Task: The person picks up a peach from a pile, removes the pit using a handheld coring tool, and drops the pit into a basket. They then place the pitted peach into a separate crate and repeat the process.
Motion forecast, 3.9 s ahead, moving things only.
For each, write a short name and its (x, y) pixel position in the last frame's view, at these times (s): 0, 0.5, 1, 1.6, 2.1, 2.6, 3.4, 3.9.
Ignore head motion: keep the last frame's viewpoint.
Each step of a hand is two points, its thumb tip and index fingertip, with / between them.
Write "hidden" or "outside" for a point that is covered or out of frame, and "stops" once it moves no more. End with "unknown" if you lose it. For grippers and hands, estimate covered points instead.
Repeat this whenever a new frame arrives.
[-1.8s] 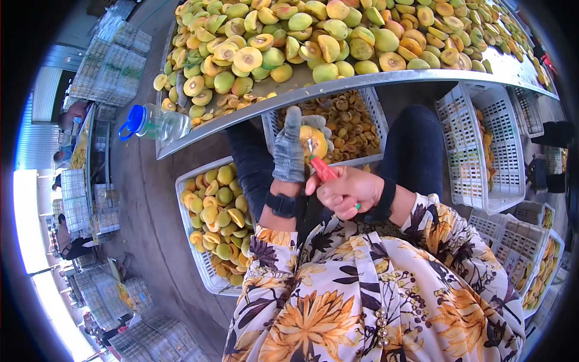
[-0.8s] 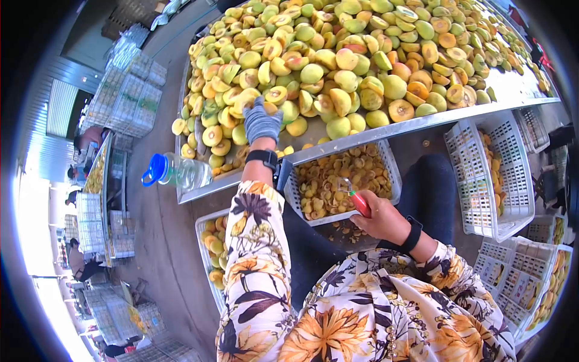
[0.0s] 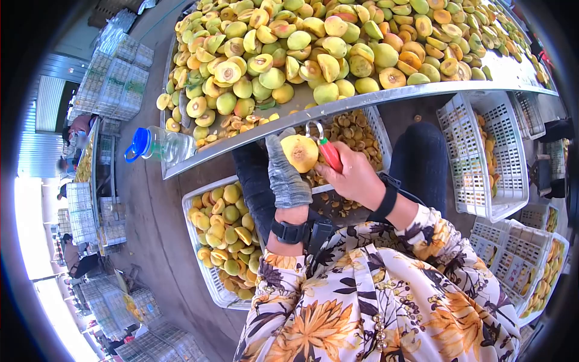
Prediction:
red-handled coring tool: (327, 151) (327, 177) (318, 192) (327, 173) (341, 173) (323, 145) (400, 208) (496, 194)
peach half: (299, 153) (315, 155) (311, 170) (217, 232) hidden hidden hidden hidden
peach half: (230, 71) (230, 71) (230, 71) (230, 71) (217, 62) (299, 144) (311, 200) hidden
left hand: (274, 142)/(287, 134) (302, 143)/(307, 135) (304, 151)/(312, 149) (222, 218)/(217, 215) (239, 74)/(225, 57) (306, 149)/(297, 131) (331, 169)/(328, 151) (341, 173)/(335, 153)
right hand: (319, 167)/(329, 156) (327, 194)/(331, 185) (320, 217)/(315, 214) (327, 193)/(331, 188) (338, 189)/(342, 175) (314, 163)/(318, 143) (394, 225)/(396, 207) (486, 200)/(489, 192)

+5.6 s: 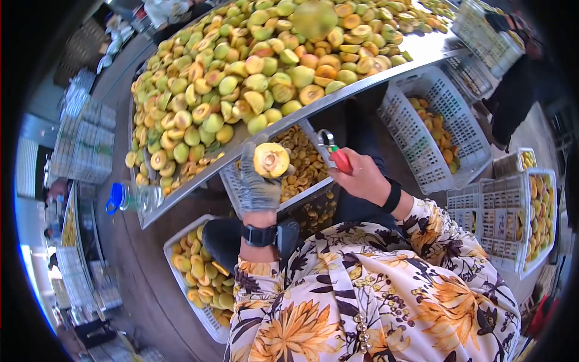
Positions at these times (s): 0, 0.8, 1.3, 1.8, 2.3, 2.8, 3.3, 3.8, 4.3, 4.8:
red-handled coring tool: (337, 157) (289, 178) (284, 190) (286, 150) (278, 181) (282, 191) (286, 199) (285, 198) (286, 207) (285, 207)
peach half: (271, 160) (272, 162) (270, 174) (268, 169) (252, 178) (258, 189) (255, 191) (269, 188) (270, 195) (270, 195)
left hand: (247, 149)/(264, 141) (258, 158)/(263, 146) (256, 154)/(261, 152) (225, 159)/(253, 147) (246, 176)/(239, 169) (238, 179)/(248, 173) (229, 183)/(245, 174) (251, 178)/(250, 167) (257, 168)/(272, 173) (257, 177)/(267, 177)
right hand: (331, 174)/(335, 161) (287, 191)/(293, 182) (289, 202)/(288, 192) (272, 166)/(279, 163) (271, 197)/(278, 174) (280, 200)/(285, 192) (289, 212)/(290, 200) (286, 211)/(291, 201) (292, 220)/(290, 210) (289, 219)/(287, 210)

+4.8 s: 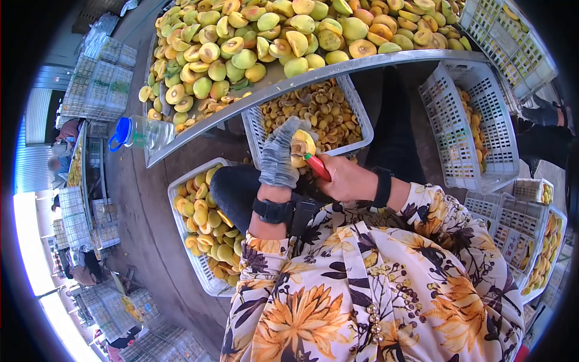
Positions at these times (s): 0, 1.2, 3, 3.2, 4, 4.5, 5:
red-handled coring tool: (316, 165) (305, 160) (300, 135) (320, 134) (328, 140) (300, 100) (299, 140)
peach half: (301, 148) (281, 146) (266, 147) (207, 192) hidden hidden hidden
peach half: hidden hidden hidden hidden (213, 68) (279, 110) (275, 132)
left hand: (290, 123)/(301, 126) (263, 123)/(289, 119) (239, 132)/(259, 127) (203, 183)/(197, 175) (222, 75)/(215, 63) (276, 126)/(262, 113) (256, 119)/(268, 118)
right hand: (318, 180)/(317, 168) (308, 183)/(306, 174) (299, 164)/(288, 157) (327, 141)/(328, 133) (324, 154)/(326, 133) (285, 114)/(285, 107) (298, 155)/(303, 138)

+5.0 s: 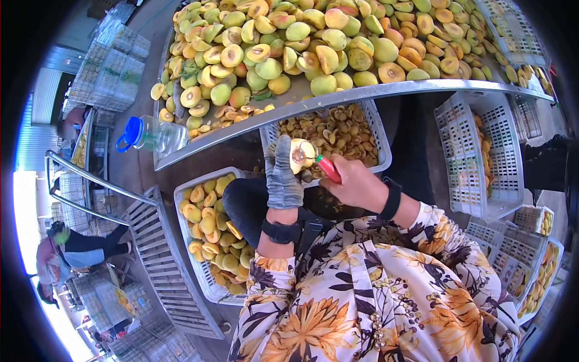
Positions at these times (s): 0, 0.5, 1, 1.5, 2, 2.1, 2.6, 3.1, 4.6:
red-handled coring tool: (326, 167) (328, 179) (321, 180) (316, 189) (309, 193) (310, 190) (324, 153) (326, 163) (314, 157)
peach half: (301, 155) (314, 162) (305, 163) (304, 171) (299, 176) (299, 171) (268, 157) hidden hidden
left hand: (283, 141)/(293, 139) (290, 142)/(306, 136) (288, 145)/(299, 139) (298, 146)/(307, 147) (294, 150)/(306, 156) (294, 148)/(302, 152) (242, 144)/(266, 139) (209, 183)/(198, 179) (255, 139)/(276, 131)
right hand: (323, 182)/(329, 165) (327, 192)/(330, 178) (321, 198)/(323, 189) (319, 211)/(317, 206) (310, 219)/(307, 214) (311, 216)/(305, 215) (326, 179)/(316, 175) (328, 178)/(331, 157) (304, 177)/(310, 170)

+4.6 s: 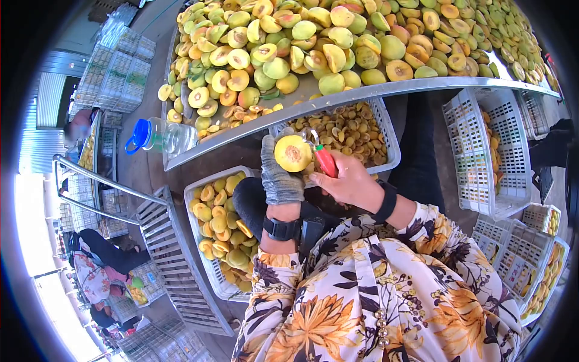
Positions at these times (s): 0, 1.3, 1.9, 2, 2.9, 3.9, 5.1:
red-handled coring tool: (323, 157) (322, 182) (318, 187) (318, 184) (323, 154) (316, 179) (324, 174)
peach half: (293, 153) (310, 162) (308, 171) (308, 167) (311, 159) (298, 160) (319, 156)
left hand: (265, 139)/(285, 131) (299, 134)/(306, 138) (298, 141)/(309, 135) (295, 140)/(305, 133) (273, 135)/(310, 137) (262, 144)/(299, 139) (305, 124)/(300, 116)
right hand: (314, 177)/(320, 170) (323, 192)/(322, 188) (319, 213)/(316, 212) (317, 210)/(312, 209) (317, 171)/(321, 150) (315, 200)/(315, 198) (324, 197)/(315, 196)

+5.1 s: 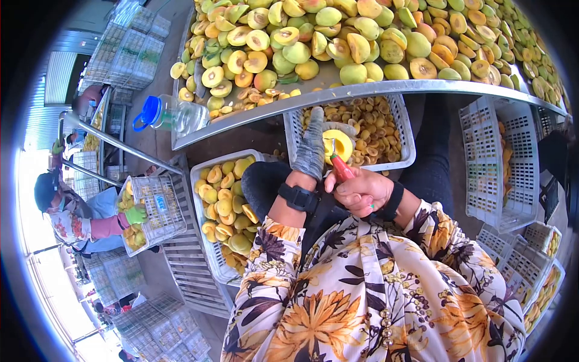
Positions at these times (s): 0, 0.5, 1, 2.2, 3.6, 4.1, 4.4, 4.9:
red-handled coring tool: (340, 167) (372, 147) (369, 166) (317, 148) (323, 157) (321, 163) (319, 156) (353, 143)
peach half: (336, 147) (266, 173) hidden hidden hidden hidden hidden hidden
peach half: hidden hidden hidden (288, 171) (304, 138) (307, 146) (309, 129) (228, 212)
left hand: (324, 112)/(318, 104) (258, 159)/(267, 152) (269, 81)/(260, 70) (234, 165)/(275, 139) (285, 107)/(306, 112) (304, 113)/(314, 118) (293, 103)/(313, 112) (221, 197)/(227, 204)
right hand: (338, 190)/(328, 188) (376, 160)/(383, 150) (368, 180)/(376, 172) (289, 185)/(297, 153) (330, 177)/(333, 169) (329, 187)/(327, 183) (321, 188)/(312, 187) (357, 154)/(362, 150)

